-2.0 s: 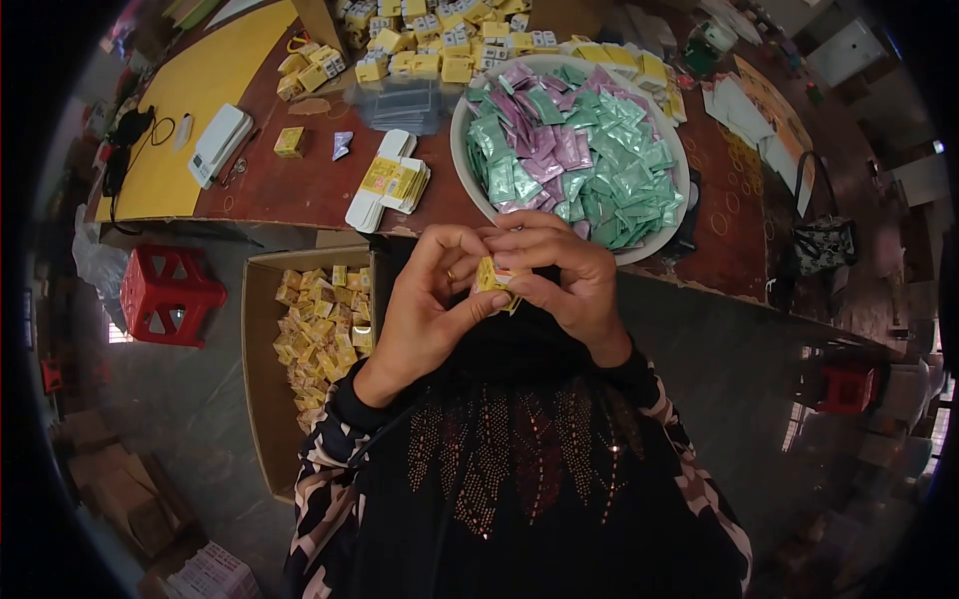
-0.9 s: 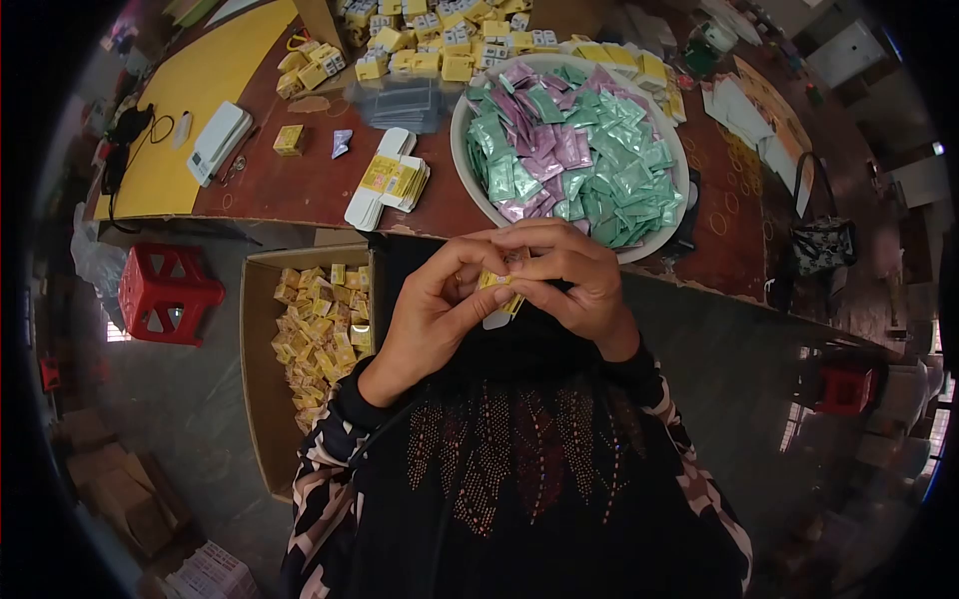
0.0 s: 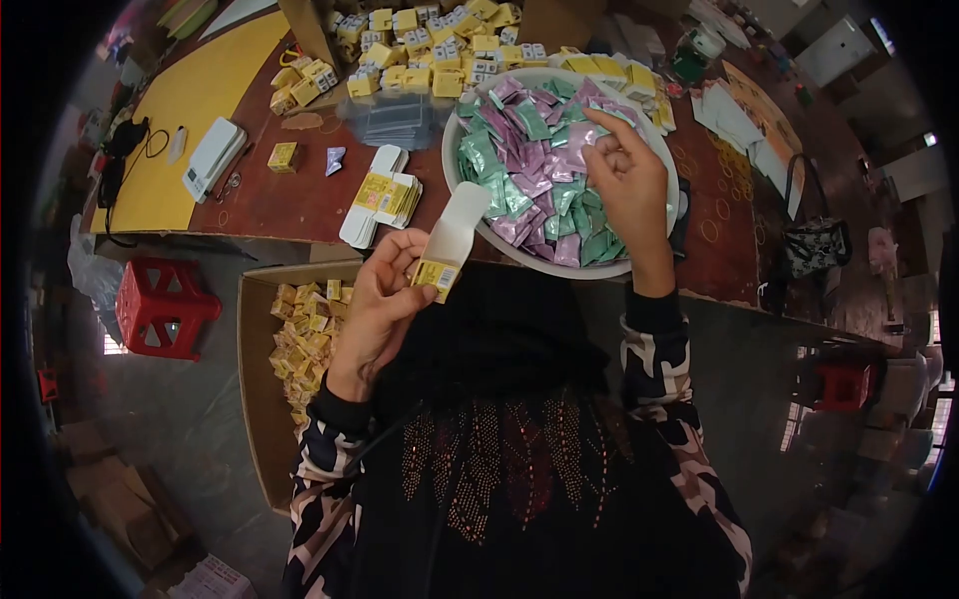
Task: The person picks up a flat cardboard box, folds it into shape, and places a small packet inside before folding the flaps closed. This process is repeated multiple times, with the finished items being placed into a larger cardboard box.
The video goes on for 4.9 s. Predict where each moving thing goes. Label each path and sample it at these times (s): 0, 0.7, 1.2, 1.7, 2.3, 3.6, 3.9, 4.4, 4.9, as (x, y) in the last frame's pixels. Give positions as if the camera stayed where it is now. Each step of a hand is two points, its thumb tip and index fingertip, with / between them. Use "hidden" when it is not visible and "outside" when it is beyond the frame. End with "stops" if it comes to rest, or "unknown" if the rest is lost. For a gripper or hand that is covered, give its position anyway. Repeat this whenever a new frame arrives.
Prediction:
small yellow carton: (439, 267) (486, 259) (510, 283) (507, 296) (501, 295) (489, 298) hidden hidden hidden
small yellow carton: (379, 195) (379, 195) (379, 195) (379, 195) (379, 195) (379, 195) (379, 195) (380, 182) (383, 170)
pink foil packet: (586, 141) (554, 213) (522, 283) hidden hidden hidden hidden hidden hidden
left hand: (434, 290)/(434, 232) (500, 294)/(473, 233) (510, 317)/(517, 262) (509, 312)/(498, 267) (508, 309)/(480, 256) (492, 307)/(465, 257) (353, 316)/(330, 260) (397, 205)/(355, 157) (403, 193)/(361, 138)
right hand: (583, 153)/(585, 121) (510, 253)/(502, 236) (512, 319)/(504, 244) (502, 301)/(497, 258) (504, 304)/(496, 277) (507, 304)/(489, 273) (552, 258)/(547, 213) (533, 266)/(521, 236) (514, 272)/(501, 243)

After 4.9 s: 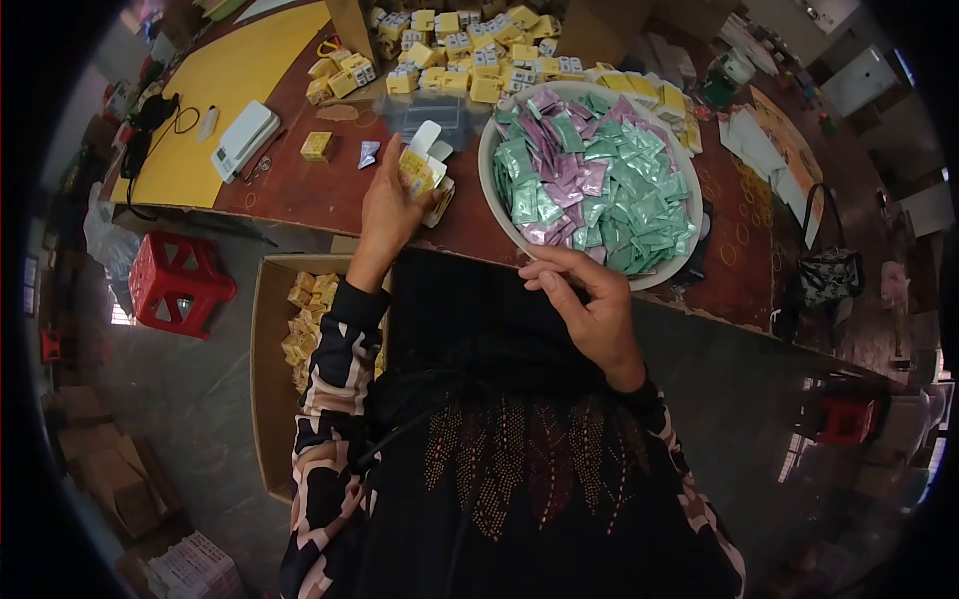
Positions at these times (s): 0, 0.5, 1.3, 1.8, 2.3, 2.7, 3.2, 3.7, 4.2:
small yellow carton: (420, 168) (506, 270) (516, 303) (509, 303) (516, 304) (513, 309) (518, 297) (506, 271) (524, 264)
pink foil packet: hidden hidden hidden hidden hidden hidden hidden (592, 179) (575, 205)
left hand: (436, 192)/(399, 134) (512, 297)/(492, 219) (508, 312)/(498, 272) (519, 319)/(502, 272) (525, 315)/(509, 268) (520, 316)/(512, 276) (509, 291)/(493, 274) (475, 271)/(476, 231) (516, 300)/(511, 241)
right hand: (543, 277)/(533, 249) (510, 291)/(524, 216) (529, 296)/(517, 264) (519, 297)/(517, 280) (530, 285)/(531, 282) (528, 306)/(527, 294) (554, 285)/(554, 260) (603, 177)/(596, 159) (609, 196)/(615, 182)

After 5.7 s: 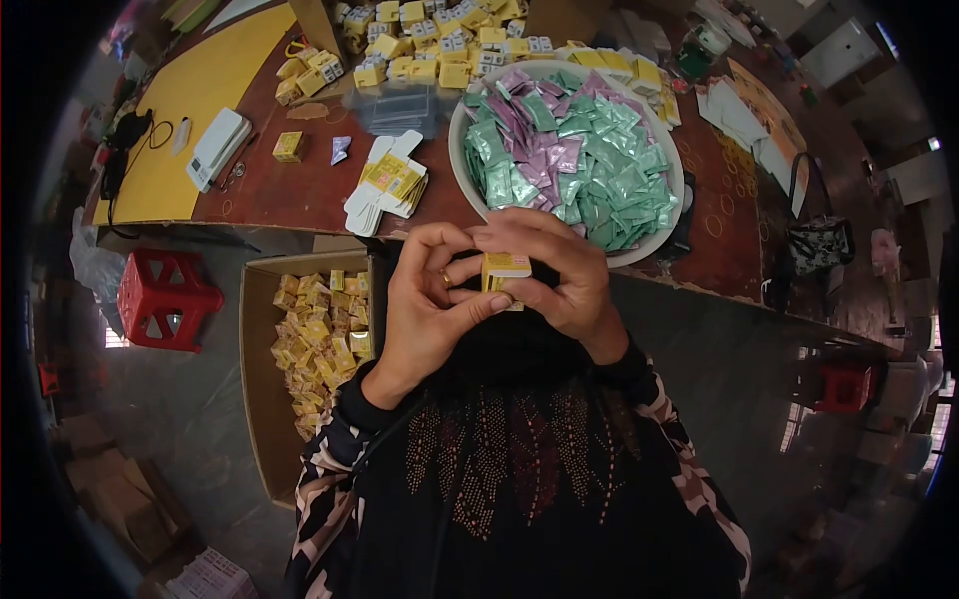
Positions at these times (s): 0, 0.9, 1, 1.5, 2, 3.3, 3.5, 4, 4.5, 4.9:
small yellow carton: (505, 279) (494, 273) (494, 273) (468, 272) hidden hidden hidden hidden hidden hidden
small yellow carton: (387, 175) (387, 175) (387, 175) (387, 175) (391, 170) (429, 183) (480, 237) (499, 278) stops
left hand: (503, 299)/(469, 238) (500, 295)/(468, 239) (499, 294)/(467, 237) (469, 290)/(441, 237) (405, 196)/(370, 144) (452, 222)/(418, 155) (499, 276)/(462, 191) (503, 311)/(502, 254) (506, 296)/(477, 234) (514, 296)/(481, 228)
right hand: (500, 287)/(491, 242) (500, 257)/(490, 241) (499, 263)/(490, 244) (488, 291)/(476, 242) (510, 258)/(504, 208) (491, 225)/(500, 162) (480, 264)/(489, 178) (514, 279)/(487, 239) (506, 289)/(492, 259) (507, 269)/(508, 258)

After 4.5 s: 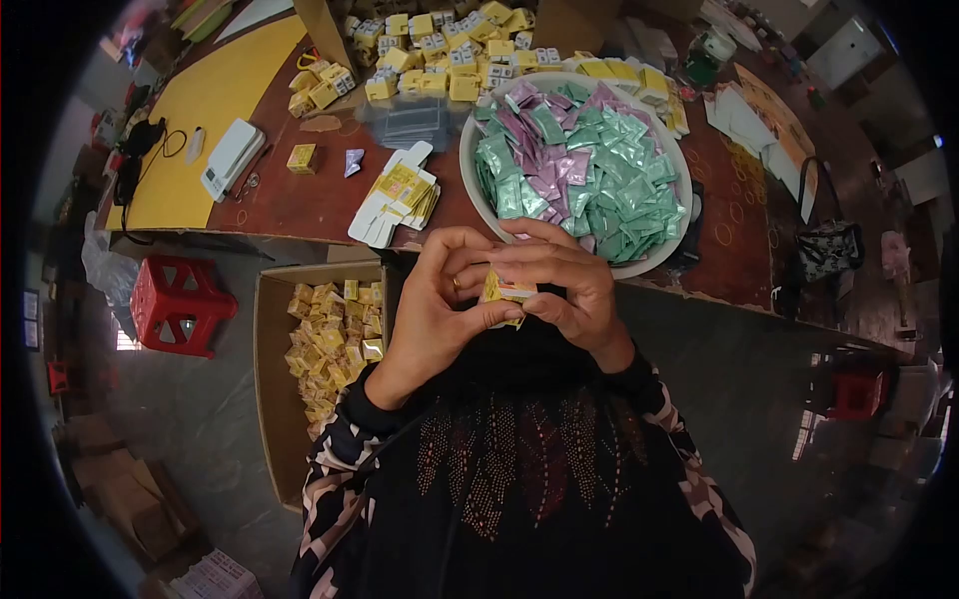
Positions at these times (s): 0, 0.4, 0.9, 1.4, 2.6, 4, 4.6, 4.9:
small yellow carton: (506, 294) (503, 288) (503, 298) (514, 289) (501, 318) (490, 262) (520, 262) (512, 258)
pink foil packet: hidden hidden hidden hidden hidden (504, 228) (523, 258) (519, 252)
left hand: (515, 308)/(487, 248) (523, 307)/(491, 241) (519, 312)/(494, 253) (517, 301)/(495, 250) (498, 318)/(512, 257) (503, 280)/(477, 254) (513, 300)/(502, 228) (516, 296)/(489, 218)
right hand: (515, 301)/(502, 272) (516, 282)/(517, 271) (521, 296)/(520, 282) (533, 275)/(522, 261) (539, 332)/(505, 264) (536, 211)/(541, 201) (537, 232)/(536, 220) (539, 256)/(528, 225)

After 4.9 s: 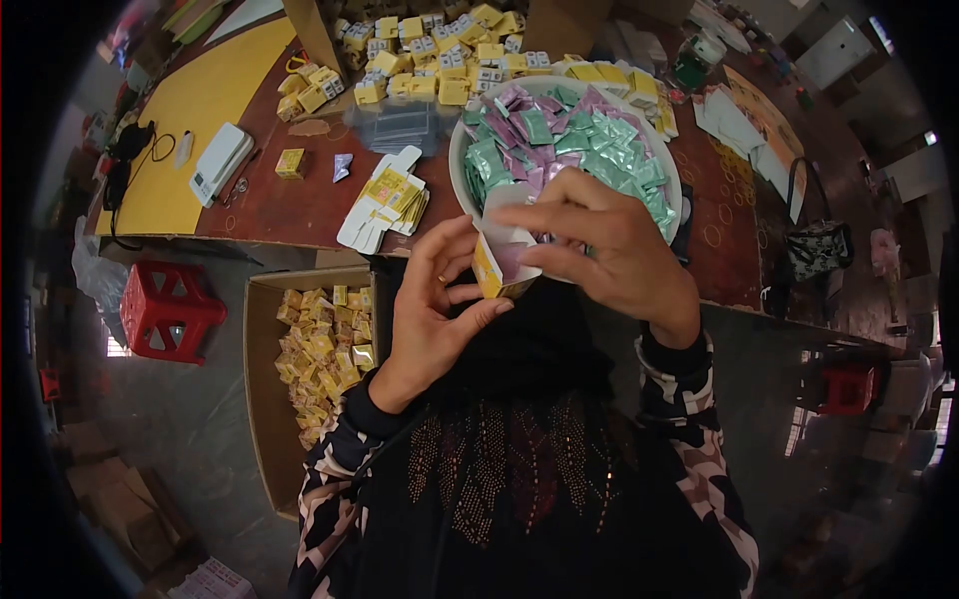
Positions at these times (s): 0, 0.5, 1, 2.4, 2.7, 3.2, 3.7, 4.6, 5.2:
small yellow carton: (503, 265) (517, 300) (514, 287) (472, 302) hidden hidden hidden hidden hidden
small yellow carton: (384, 190) (384, 190) (384, 190) (384, 190) (384, 190) (389, 176) (398, 174) (397, 173) (501, 269)
left hand: (508, 303)/(480, 224) (511, 324)/(517, 282) (511, 311)/(487, 252) (469, 322)/(472, 295) (356, 282)/(338, 232) (403, 203)/(373, 161) (421, 194)/(380, 173) (412, 195)/(384, 157) (510, 306)/(483, 229)
right hand: (531, 263)/(520, 232) (515, 317)/(505, 250) (513, 312)/(505, 278) (524, 316)/(514, 279) (548, 262)/(537, 232) (531, 269)/(520, 250) (517, 273)/(505, 263) (520, 270)/(507, 257) (503, 289)/(503, 221)

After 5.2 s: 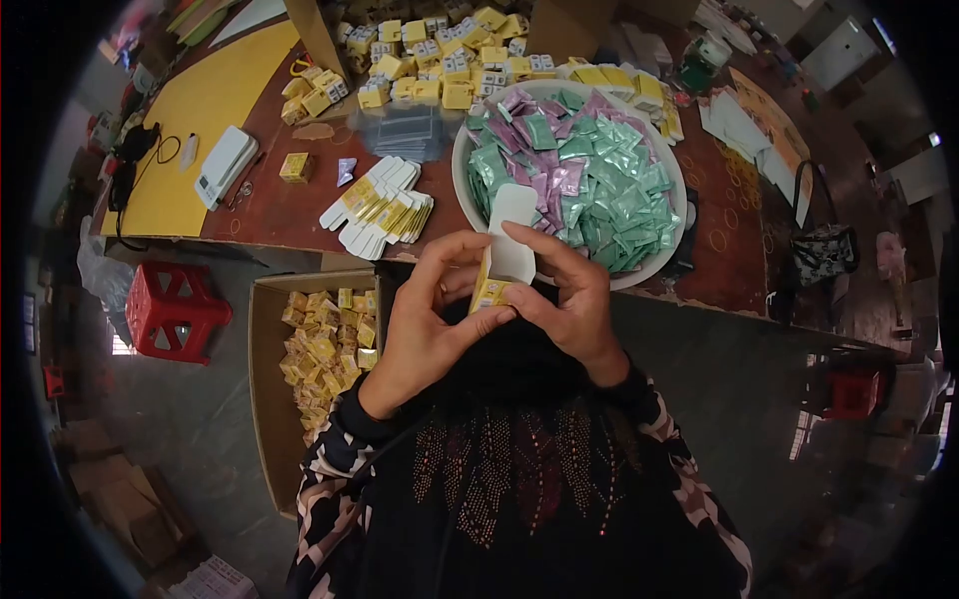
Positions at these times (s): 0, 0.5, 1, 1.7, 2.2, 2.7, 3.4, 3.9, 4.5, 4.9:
small yellow carton: (502, 279) (501, 319) (498, 310) (499, 303) (503, 303) (415, 346) (498, 261) (516, 261) (525, 276) (533, 283)
green foil packet: hidden hidden hidden hidden hidden hidden (638, 198) (534, 255) (540, 264) (544, 270)
left hand: (511, 315)/(484, 237) (499, 337)/(504, 288) (499, 319)/(478, 259) (510, 318)/(495, 263) (502, 308)/(496, 290) (406, 371)/(429, 316) (499, 291)/(487, 234) (532, 289)/(508, 233) (535, 305)/(526, 240) (528, 307)/(527, 252)
right hand: (504, 297)/(504, 228) (508, 317)/(493, 269) (506, 318)/(494, 286) (516, 285)/(519, 280) (537, 304)/(523, 285) (639, 203)/(630, 191) (637, 204)/(638, 183) (546, 248)/(544, 225) (549, 265)/(548, 257) (566, 287)/(559, 221)

